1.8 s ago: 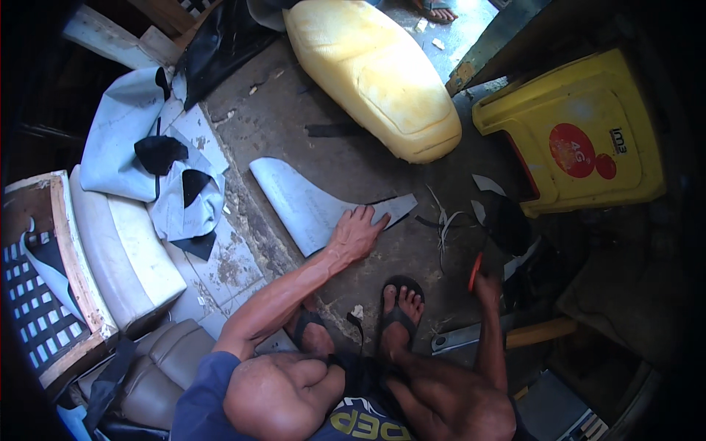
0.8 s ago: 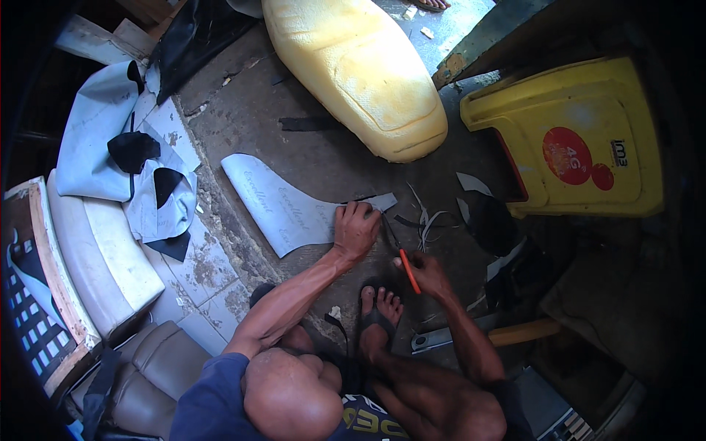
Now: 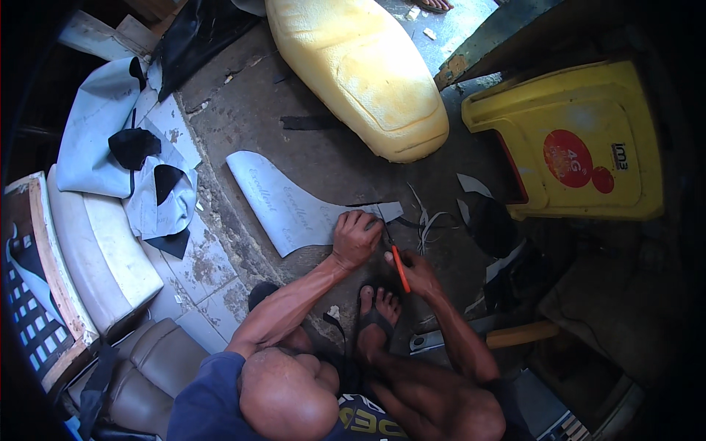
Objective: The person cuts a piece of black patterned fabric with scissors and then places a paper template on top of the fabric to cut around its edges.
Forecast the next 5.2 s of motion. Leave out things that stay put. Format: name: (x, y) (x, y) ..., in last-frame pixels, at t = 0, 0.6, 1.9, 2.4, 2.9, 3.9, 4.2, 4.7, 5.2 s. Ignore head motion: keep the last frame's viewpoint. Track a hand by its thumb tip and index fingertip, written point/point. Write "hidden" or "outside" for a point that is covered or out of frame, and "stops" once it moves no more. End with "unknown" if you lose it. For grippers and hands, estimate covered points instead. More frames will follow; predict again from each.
orange-handled scissors: (394, 248) (393, 246) (408, 219) (391, 235) (383, 239) (394, 268) (390, 268) (390, 269) (384, 269)
curved folded fabric piece with pale backing: (289, 207) (289, 208) (302, 213) (294, 205) (288, 209) stops
left hand: (379, 230)/(380, 223) (378, 237)/(380, 227) (291, 234)/(283, 208) (344, 276)/(340, 245) (343, 272)/(359, 274) (352, 265)/(355, 266) stops
right hand: (387, 255)/(398, 260) (387, 253)/(396, 261) (384, 240)/(394, 231) (367, 254)/(375, 249) (360, 259)/(368, 253) (390, 284)/(405, 269) (386, 284)/(400, 270) (389, 285)/(398, 272) (380, 285)/(393, 273)

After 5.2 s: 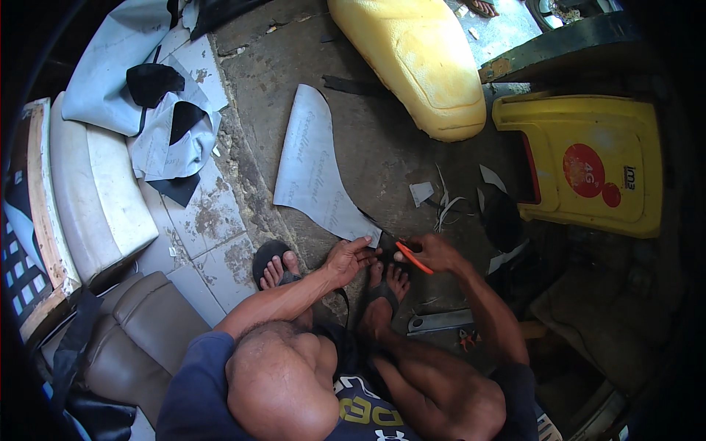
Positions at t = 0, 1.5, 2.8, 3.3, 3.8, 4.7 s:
orange-handled scissors: (399, 244) (395, 244) (386, 245) stops
left hand: (368, 238)/(371, 239) (369, 243)/(372, 240) (354, 258)/(344, 243) (359, 243)/(358, 214) (348, 235)/(348, 211) (338, 233)/(353, 221)
right hand: (396, 258)/(405, 249) (393, 258)/(404, 248) (384, 256)/(389, 266) (386, 251)/(385, 270) (392, 238)/(381, 266) (377, 245)/(386, 264)

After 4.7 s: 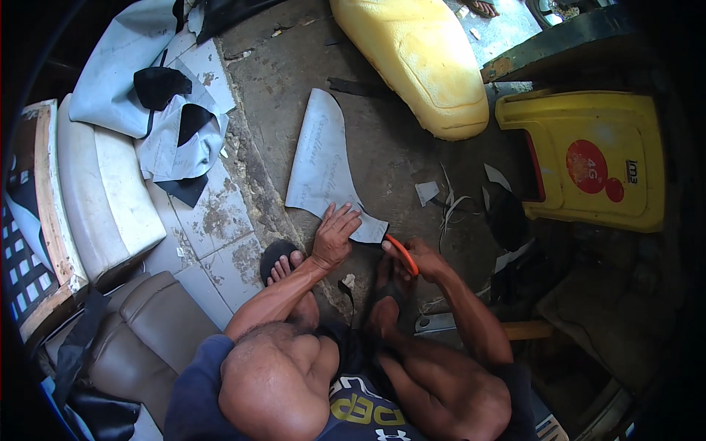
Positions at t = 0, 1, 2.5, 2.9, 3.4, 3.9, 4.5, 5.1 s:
orange-handled scissors: (392, 241) (386, 241) (362, 224) (361, 221) (358, 219) (352, 212) (348, 202) (349, 199)
left hand: (345, 234)/(359, 221) (343, 234)/(357, 218) (312, 206)/(314, 190) (319, 199)/(323, 184) (315, 198)/(319, 184) (316, 198)/(322, 186) (314, 197)/(326, 189) (316, 200)/(326, 191)
right hand: (384, 245)/(392, 263) (378, 245)/(386, 263) (351, 234)/(363, 243) (352, 231)/(366, 240) (347, 226)/(361, 233) (342, 218)/(357, 230) (339, 208)/(353, 221) (339, 204)/(351, 218)

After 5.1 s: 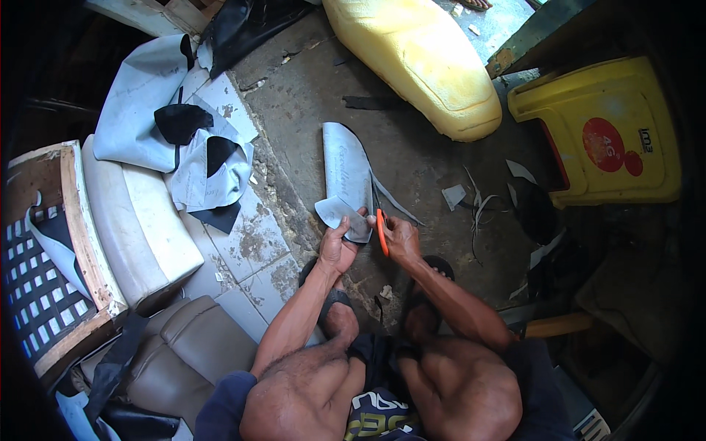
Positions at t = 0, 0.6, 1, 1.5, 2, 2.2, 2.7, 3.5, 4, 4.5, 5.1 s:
orange-handled scissors: (378, 212) (377, 203) (377, 198) (378, 195) (382, 190) (381, 185) (388, 180) (388, 172) (392, 177) (394, 182) (393, 191)
curved folded fabric piece with pale backing: (346, 180) (349, 180) (350, 180) (351, 180) (353, 180) (352, 181) (354, 182) (350, 190) (347, 196) (348, 195) (342, 190)
right hand: (369, 218)/(382, 230) (367, 209)/(377, 221) (367, 204)/(377, 219) (367, 200)/(381, 217) (371, 196)/(386, 213) (372, 193)/(385, 207) (377, 188)/(395, 206) (379, 179)/(398, 194) (383, 183)/(397, 201) (388, 191)/(395, 201) (385, 205)/(389, 208)

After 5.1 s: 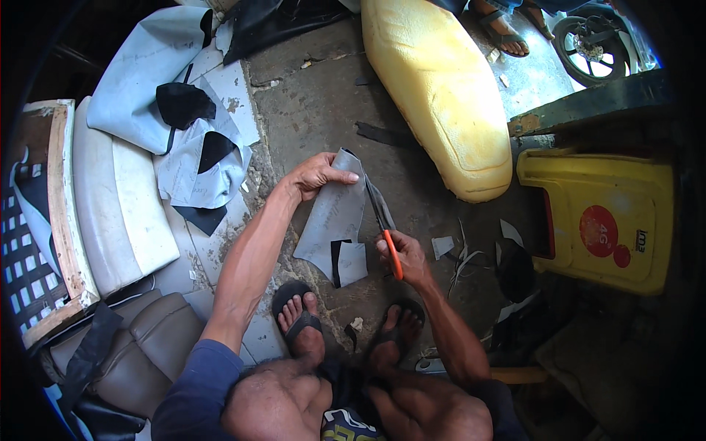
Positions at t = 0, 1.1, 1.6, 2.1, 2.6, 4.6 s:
orange-handled scissors: (386, 232) (375, 225) (376, 227) (385, 224) (392, 219) (401, 218)
right hand: (375, 245)/(378, 247) (360, 239)/(376, 218) (363, 239)/(375, 223) (374, 238)/(387, 224) (386, 238)/(398, 218) (395, 239)/(406, 212)

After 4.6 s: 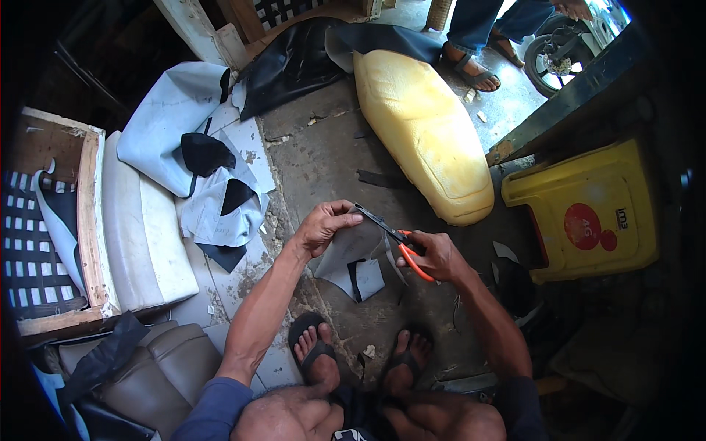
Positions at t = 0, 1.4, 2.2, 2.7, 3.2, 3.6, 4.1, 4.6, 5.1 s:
orange-handled scissors: (399, 240) (404, 242) (420, 256) (460, 263) (468, 271) stops
curved folded fabric piece with pale backing: (350, 252) (351, 256) (353, 261) (338, 232) (313, 224) (316, 225) (319, 228) (332, 231) (330, 233)
long thin fabric offcut strip: hidden (396, 259) (396, 259) (396, 259) (394, 255) (410, 264) (427, 273) hidden hidden
left hand: (358, 216)/(361, 214) (364, 220)/(369, 218) (370, 238)/(373, 237) (324, 182)/(330, 183) (292, 178)/(282, 170) (325, 222)/(329, 207) stops
right hand: (397, 263)/(406, 241) (399, 262)/(409, 243) (418, 275)/(426, 256) (455, 262)/(465, 256) (403, 265)/(404, 249) (398, 287)/(404, 264) (358, 262)/(356, 225) (395, 245)/(415, 219) (402, 239)/(406, 235)

